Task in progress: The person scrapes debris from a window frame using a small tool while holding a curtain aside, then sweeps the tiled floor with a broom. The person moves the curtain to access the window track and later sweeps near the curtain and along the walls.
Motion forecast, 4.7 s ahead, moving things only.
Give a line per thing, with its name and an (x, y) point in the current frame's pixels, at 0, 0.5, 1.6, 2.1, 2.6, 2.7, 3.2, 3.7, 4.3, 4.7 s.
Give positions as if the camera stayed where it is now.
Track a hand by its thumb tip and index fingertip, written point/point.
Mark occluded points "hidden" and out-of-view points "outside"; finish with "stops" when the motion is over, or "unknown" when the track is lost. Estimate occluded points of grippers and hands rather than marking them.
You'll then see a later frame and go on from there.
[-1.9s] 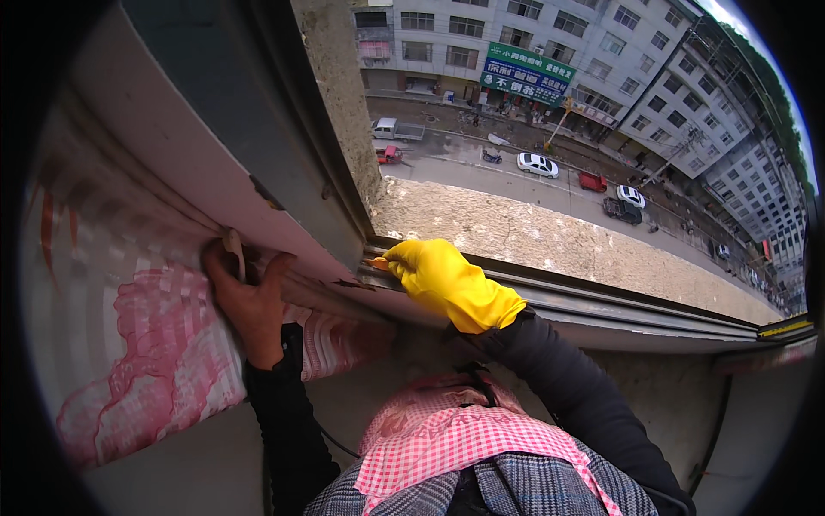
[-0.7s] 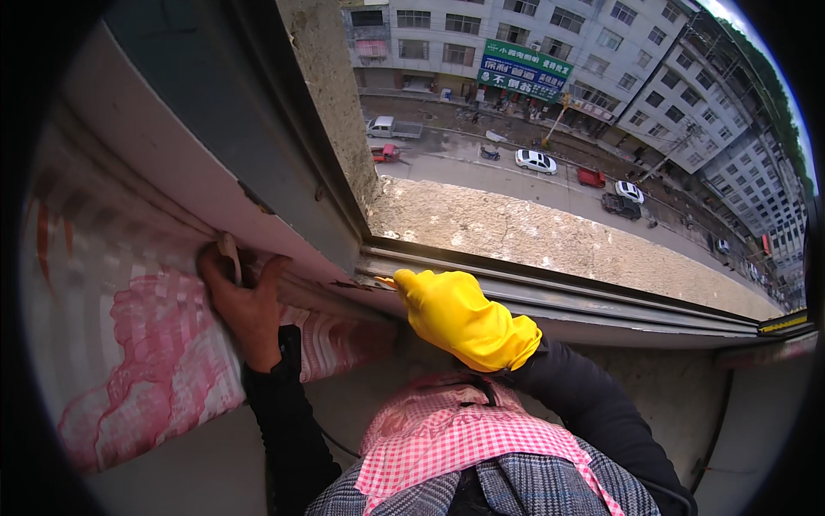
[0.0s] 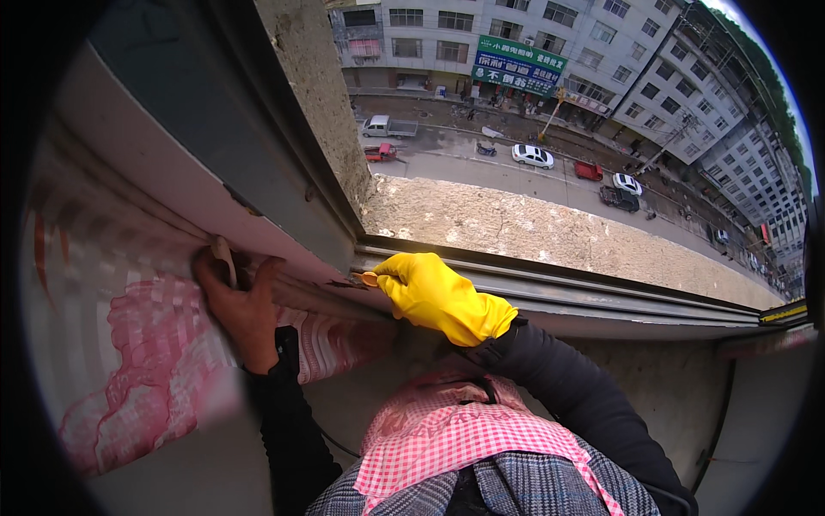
small orange scraper tool: (369, 279) (379, 282) (368, 279) (372, 276) (374, 285) (384, 281) (368, 281) (371, 280) (437, 348) (502, 380)
white and green toothbrush: (226, 258) (225, 258) (225, 256) (226, 258) (226, 258) (225, 258) (225, 258) (225, 258) (234, 275) (352, 321)
left hand: (266, 257)/(218, 239) (274, 257)/(221, 242) (266, 258)/(218, 238) (266, 260)/(217, 239) (268, 258)/(217, 239) (267, 260)/(217, 240) (265, 259)/(219, 240) (265, 257)/(216, 236) (272, 258)/(237, 255) (306, 284)/(287, 297)
right hand: (382, 278)/(374, 276) (397, 292)/(392, 282) (381, 281)/(375, 271) (387, 285)/(386, 275) (396, 297)/(392, 283) (400, 288)/(401, 285) (382, 286)/(376, 273) (385, 282)/(381, 276) (441, 362)/(447, 355) (501, 383)/(501, 380)

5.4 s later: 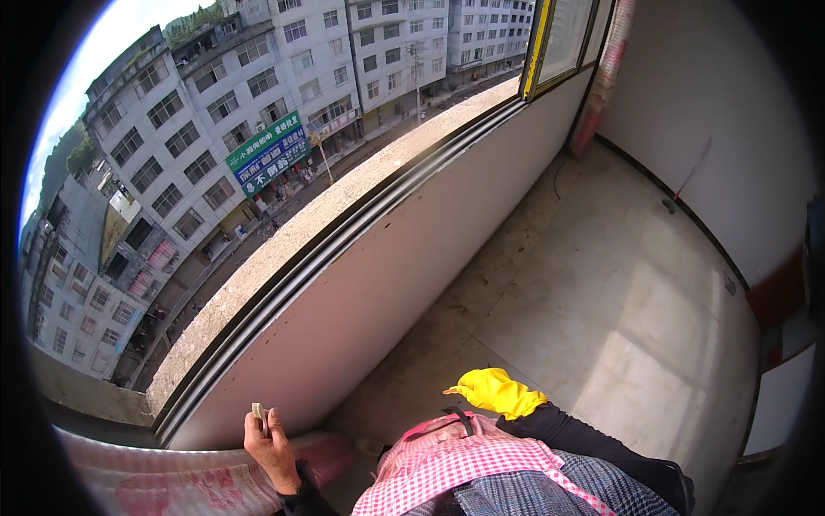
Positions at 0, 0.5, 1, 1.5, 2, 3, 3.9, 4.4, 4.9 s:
small orange scraper tool: (452, 391) (481, 363) (553, 342) (636, 372) (668, 344) (703, 283) (707, 280) (723, 310) (730, 349)
white and green toothbrush: (260, 417) (453, 351) (540, 330) (632, 365) (665, 338) (703, 281) (709, 276) (725, 308) (733, 348)
left hand: (270, 413)/(268, 426) (470, 367)/(451, 358) (548, 339)/(531, 331) (631, 368)/(636, 366) (665, 343)/(667, 340) (703, 282)/(701, 280) (707, 276)/(706, 275) (724, 312)/(723, 307) (730, 354)/(729, 350)
right hand: (457, 395)/(457, 395) (498, 361)/(488, 363) (590, 371)/(586, 372) (665, 401)/(662, 401) (681, 383)/(676, 386) (735, 342)/(731, 346) (741, 328)/(739, 331) (742, 362)/(739, 364) (734, 407)/(731, 409)

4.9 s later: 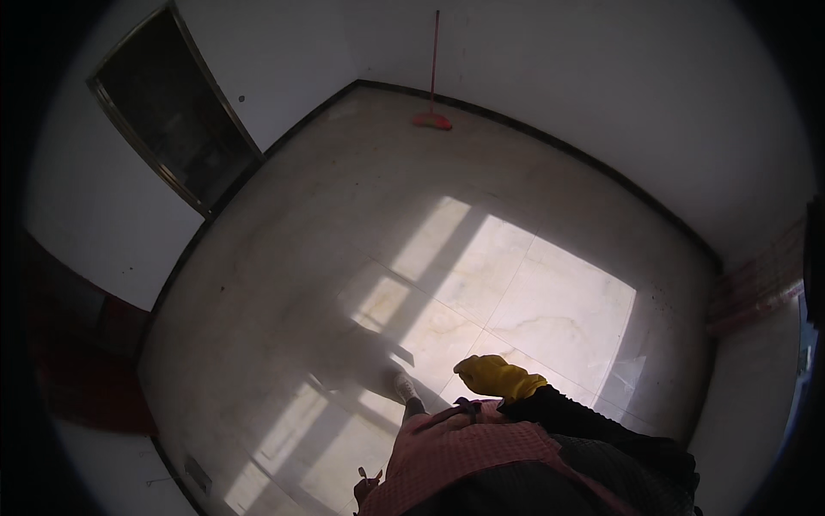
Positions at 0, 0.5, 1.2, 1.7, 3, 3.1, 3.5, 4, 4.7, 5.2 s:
small orange scraper tool: (379, 476) (314, 351) (354, 261) hidden (381, 133) (379, 126) (380, 105) (370, 110) (420, 61) (498, 16)
white and green toothbrush: (363, 475) (301, 344) (340, 254) hidden (375, 133) (374, 125) (374, 105) (366, 110) (418, 64) (496, 23)
red broom with red and green bristles: (433, 75) (433, 75) (433, 75) (433, 75) (433, 75) (433, 75) (433, 75) (455, 74) (454, 84) (510, 45)
left hand: (376, 466)/(377, 473) (315, 345)/(313, 352) (358, 251)/(353, 261) (362, 183)/(359, 189) (380, 131)/(379, 137) (379, 124)/(379, 130) (378, 103)/(379, 109) (371, 108)/(369, 113) (425, 58)/(427, 64) (504, 14)/(505, 19)
right hand: (461, 377)/(456, 372) (446, 298)/(445, 298) (479, 172)/(482, 181) (439, 126)/(441, 132) (443, 45)/(445, 47) (438, 39)/(440, 39) (424, 42)/(423, 42) (450, 63)/(451, 64) (461, 70)/(466, 72) (497, 58)/(503, 50)

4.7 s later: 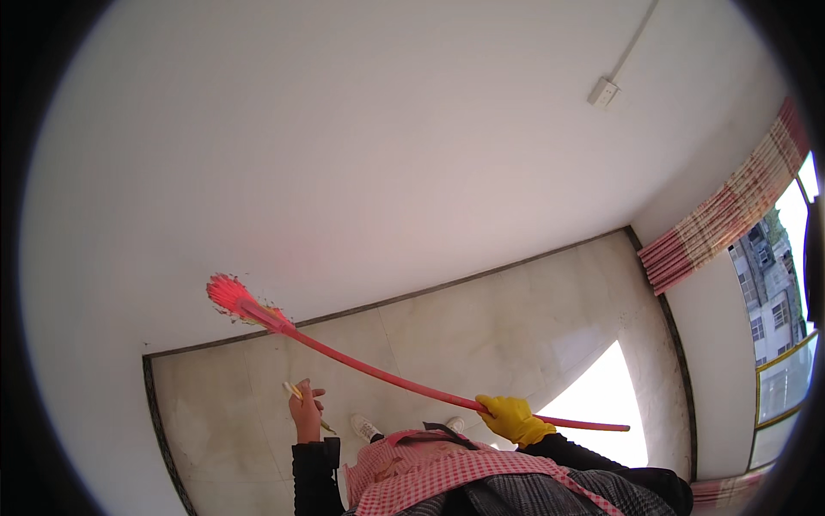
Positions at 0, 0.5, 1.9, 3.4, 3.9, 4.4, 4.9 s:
small orange scraper tool: (297, 393) (575, 277) (706, 180) (669, 157) (684, 177) (532, 301) (507, 324)
white and green toothbrush: (309, 410) (587, 319) (711, 218) (673, 193) (687, 213) (546, 332) (515, 353)
red broom with red and green bristles: (400, 382) (576, 310) (707, 205) (672, 206) (667, 206) (573, 349) (593, 371)
left hand: (302, 383)/(310, 382) (590, 265)/(593, 282) (713, 176)/(714, 190) (671, 149)/(671, 161) (690, 178)/(687, 190) (538, 298)/(541, 307) (517, 325)/(513, 331)
right hand: (479, 413)/(480, 402) (617, 411)/(630, 398) (734, 322)/(742, 302) (694, 282)/(704, 262) (684, 310)/(691, 296) (625, 352)/(623, 348) (618, 374)/(620, 382)

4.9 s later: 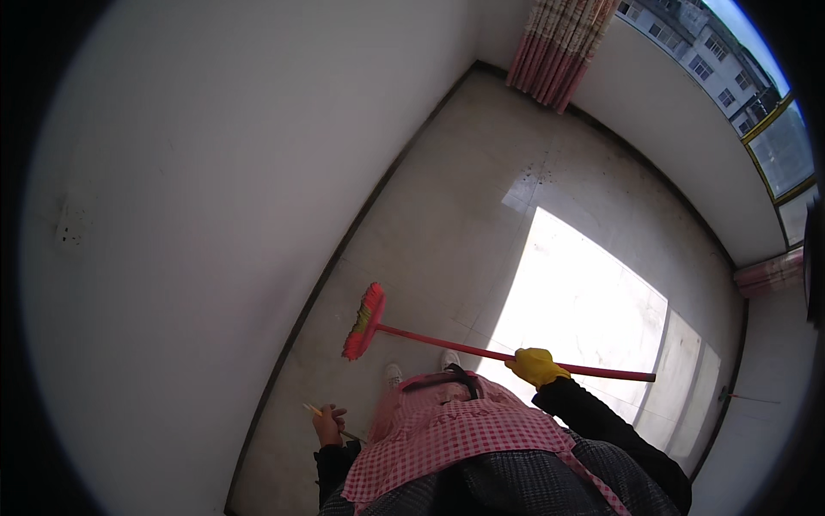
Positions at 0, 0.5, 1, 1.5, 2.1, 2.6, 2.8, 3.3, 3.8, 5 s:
small orange scraper tool: (316, 412) (333, 358) (339, 275) (353, 88) (178, 190) (42, 273) hidden hidden hidden hidden
white and green toothbrush: (343, 432) (345, 376) (354, 272) (382, 116) (226, 148) (40, 281) hidden hidden hidden hidden
red broom with red and green bristles: (483, 352) (535, 303) (487, 207) (337, 88) (200, 191) (213, 285) (209, 330) (188, 406) (188, 408) (218, 384)
left hand: (326, 404)/(333, 405) (350, 355)/(349, 352) (350, 274)/(354, 280) (364, 70)/(368, 66) (183, 158)/(197, 142) unknown
right hand: (507, 365)/(521, 364) (545, 359)/(544, 369) (543, 256)/(547, 263) (530, 185)/(532, 179) (400, 81)/(390, 71) (266, 193)/(276, 185) (258, 210)/(268, 198) (171, 220)/(183, 207) (151, 237)/(163, 225) (210, 223)/(225, 212)

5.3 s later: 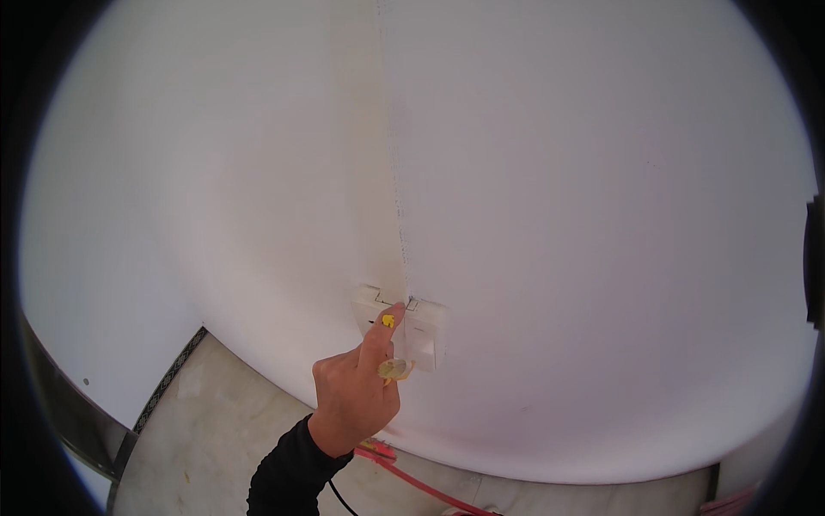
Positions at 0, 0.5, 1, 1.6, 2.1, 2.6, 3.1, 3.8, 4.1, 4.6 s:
small orange scraper tool: (391, 377) (439, 425) (485, 497) outside (666, 502) (684, 480) (703, 477) (711, 487) (719, 479) (733, 444)
white and green toothbrush: (393, 369) (429, 419) (491, 491) outside (668, 499) (685, 478) (705, 474) (712, 485) (720, 477) (734, 443)
red broom with red and green bristles: (425, 488) outside outside outside outside outside outside hidden hidden outside
left hand: (382, 366)/(397, 311) (424, 399)/(451, 374) (491, 496)/(492, 495) outside (668, 505)/(662, 503) (688, 480)/(680, 481) (705, 479)/(700, 482) (714, 487)/(707, 490) (722, 477)/(717, 480) (734, 446)/(730, 449)
right hand: (528, 474)/(536, 473) outside outside unknown

